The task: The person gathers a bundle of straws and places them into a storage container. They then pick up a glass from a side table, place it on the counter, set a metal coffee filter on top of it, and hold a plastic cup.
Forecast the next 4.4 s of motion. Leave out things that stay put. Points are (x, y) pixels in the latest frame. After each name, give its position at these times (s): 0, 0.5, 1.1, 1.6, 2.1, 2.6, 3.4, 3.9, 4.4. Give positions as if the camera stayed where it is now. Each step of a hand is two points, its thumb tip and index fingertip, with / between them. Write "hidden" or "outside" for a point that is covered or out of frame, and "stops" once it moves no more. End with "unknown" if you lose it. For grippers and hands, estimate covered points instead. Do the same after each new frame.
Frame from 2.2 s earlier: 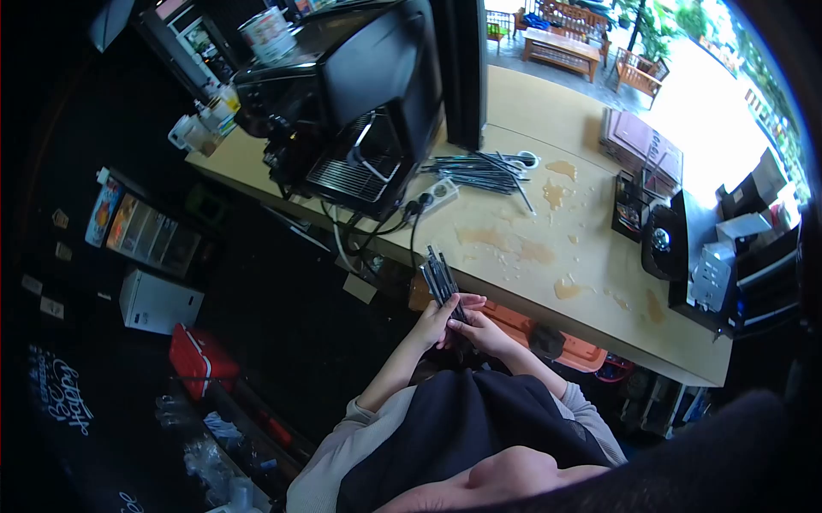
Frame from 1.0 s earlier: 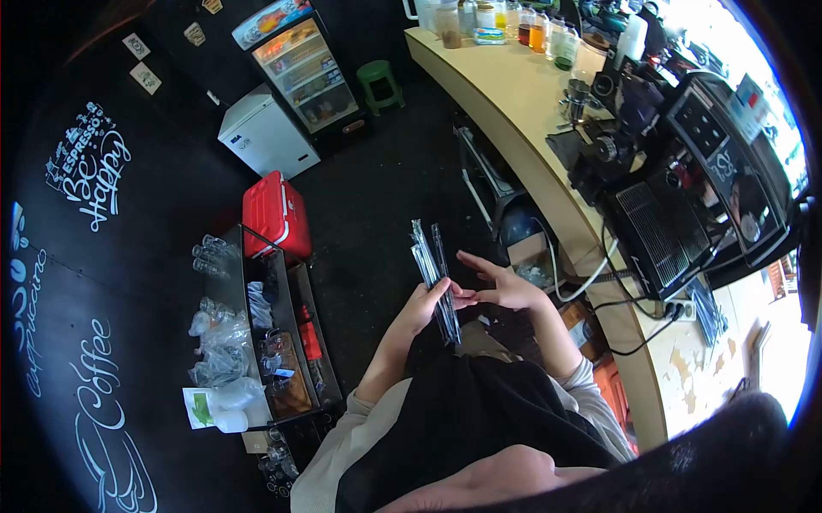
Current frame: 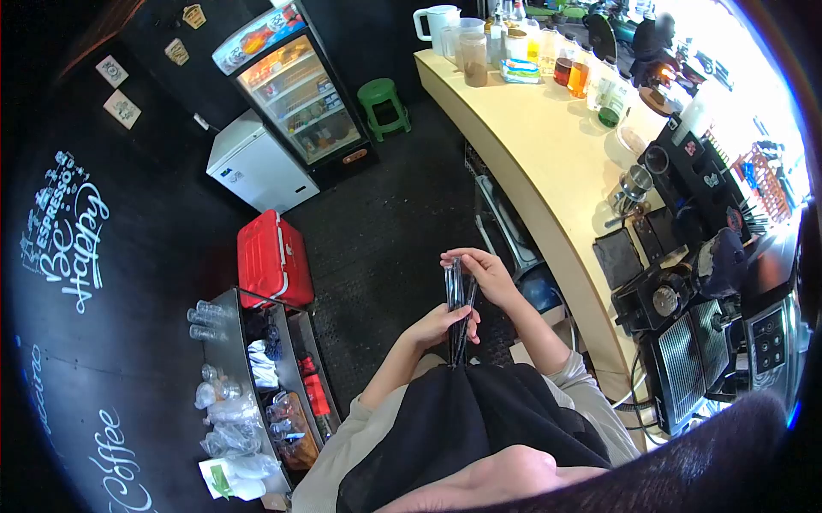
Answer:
bundle of black wrapped straws: (459, 308) (469, 234) (473, 175) (519, 157) (583, 148) (641, 148) (756, 215) (753, 220) (755, 210)
left hand: (469, 303)/(475, 317) (476, 229)/(482, 241) (463, 178)/(457, 189) (507, 153)/(511, 165) (574, 147)/(577, 157) (607, 147)/(601, 157) (608, 155)/(604, 165) (607, 159)/(603, 169) (607, 161)/(604, 172)
right hand: (462, 255)/(448, 246) (464, 208)/(454, 214) (464, 156)/(458, 165) (510, 138)/(507, 141) (577, 129)/(574, 130) (635, 122)/(631, 124) (762, 201)/(757, 214) (748, 207)/(753, 224) (759, 204)/(767, 205)

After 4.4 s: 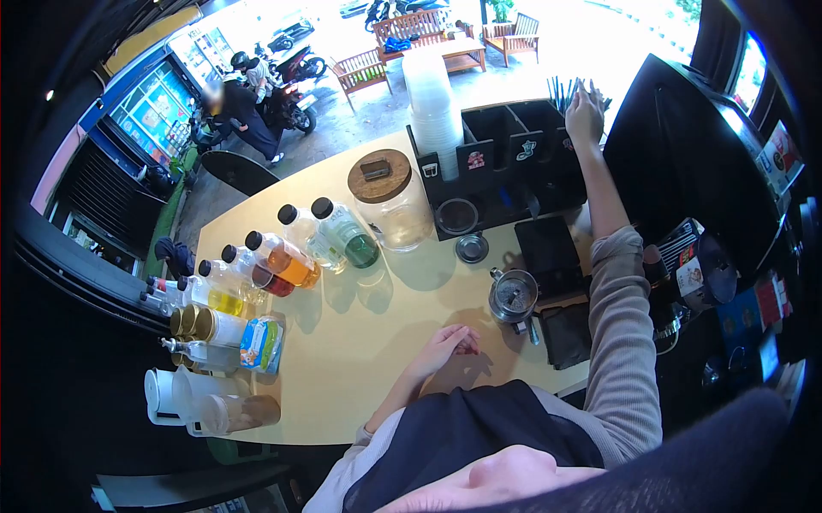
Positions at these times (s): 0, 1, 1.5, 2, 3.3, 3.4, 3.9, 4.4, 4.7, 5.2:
bundle of black wrapped straws: (578, 100) (592, 127) (592, 127) hidden hidden hidden hidden hidden hidden hidden
left hand: (465, 325)/(478, 335) (448, 371)/(466, 373) (460, 433)/(461, 413) (513, 485)/(524, 463) (678, 460)/(697, 437) (690, 447)/(709, 426) (729, 386)/(743, 365) (731, 336)/(740, 313) (732, 300)/(737, 276) (729, 256)/(725, 234)
right hand: (575, 89)/(578, 75) (468, 364)/(448, 345) (460, 455)/(465, 418) (505, 486)/(533, 462) (682, 465)/(702, 448) (692, 454)/(711, 437) (734, 389)/(747, 370) (737, 337)/(745, 316) (738, 301)/(742, 279) (732, 253)/(731, 232)

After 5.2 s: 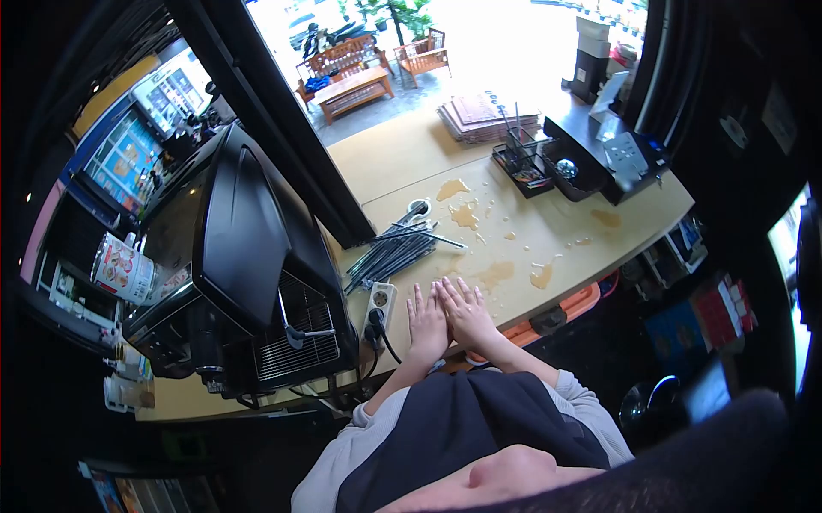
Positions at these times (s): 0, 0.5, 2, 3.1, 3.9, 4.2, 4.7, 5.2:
bundle of black wrapped straws: hidden hidden (401, 209) (402, 268) (395, 272) (406, 276) (416, 300) (379, 394)
left hand: (449, 316)/(437, 283) (449, 297)/(415, 266) (435, 267)/(410, 248) (402, 253)/(412, 246) (408, 265)/(419, 252) (409, 264)/(428, 262) (426, 293)/(445, 295) (390, 389)/(413, 382)
right hand: (450, 313)/(441, 280) (422, 263)/(399, 233) (410, 219)/(407, 225) (433, 212)/(429, 214) (423, 272)/(417, 266) (430, 289)/(429, 291) (429, 320)/(427, 331) (400, 416)/(402, 429)

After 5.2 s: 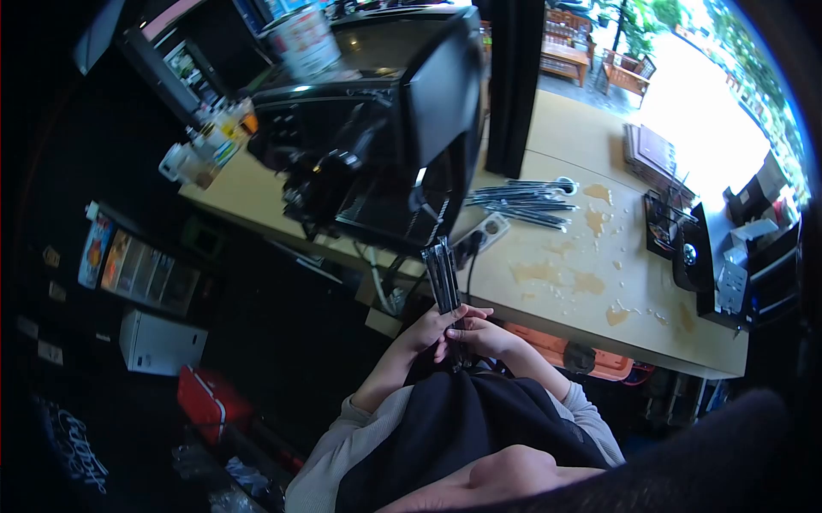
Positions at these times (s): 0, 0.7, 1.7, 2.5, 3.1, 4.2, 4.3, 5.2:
bundle of black wrapped straws: (447, 298) (290, 396) (212, 339) (214, 261) (220, 209) (256, 113) (249, 98) (333, 52)
left hand: (462, 300)/(479, 310) (295, 399)/(312, 393) (210, 340)/(219, 343) (214, 280)/(224, 283) (214, 235)/(220, 239) (250, 149)/(258, 153) (252, 149)/(260, 153) (270, 168)/(272, 176)
right hand: (448, 329)/(438, 341) (294, 416)/(295, 422) (205, 325)/(206, 321) (203, 255)/(205, 259) (209, 203)/(211, 208) (242, 110)/(243, 116) (249, 95)/(251, 102) (338, 43)/(352, 44)

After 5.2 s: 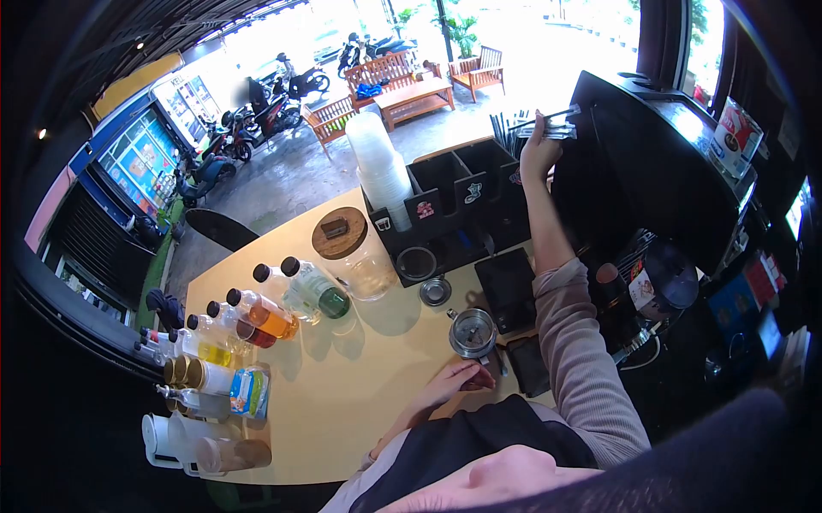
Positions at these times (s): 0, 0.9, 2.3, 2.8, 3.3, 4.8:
bundle of black wrapped straws: (542, 126) (524, 139) (524, 139) (524, 139) hidden hidden
left hand: (476, 363)/(488, 371) (477, 362)/(489, 372) (488, 434)/(481, 408) outside/(517, 499) outside/(611, 493) (737, 379)/(743, 354)
right hand: (541, 112)/(537, 114) (498, 99)/(514, 75) (465, 470)/(457, 446) outside outside/(598, 510) unknown

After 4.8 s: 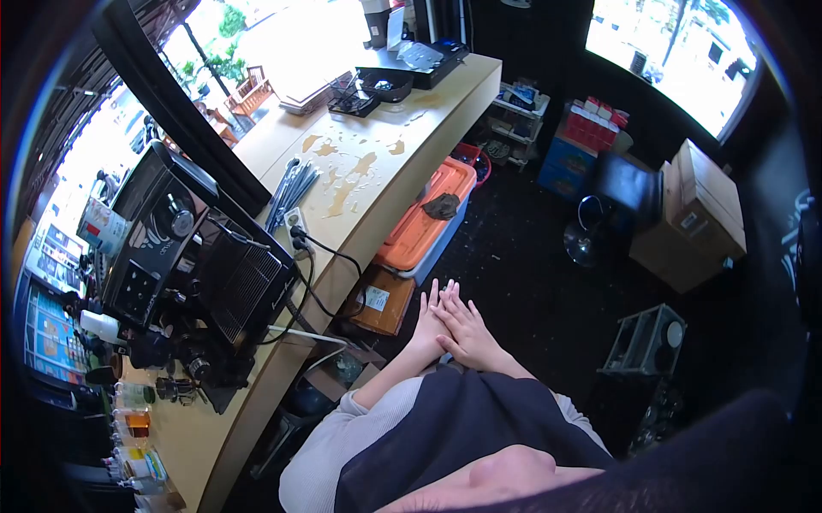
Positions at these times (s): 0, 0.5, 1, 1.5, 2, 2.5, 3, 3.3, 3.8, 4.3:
bundle of black wrapped straws: hidden hidden hidden hidden (290, 189) (281, 178) (291, 161) (304, 164) (315, 154) (318, 163)
left hand: (464, 321)/(458, 284) (419, 248)/(403, 219) (362, 189)/(338, 179) (339, 187)/(315, 184) (325, 186)/(307, 192) (315, 179)/(301, 185) (318, 158)/(322, 164) (322, 164)/(331, 168) (333, 157)/(342, 162) (330, 158)/(339, 161)

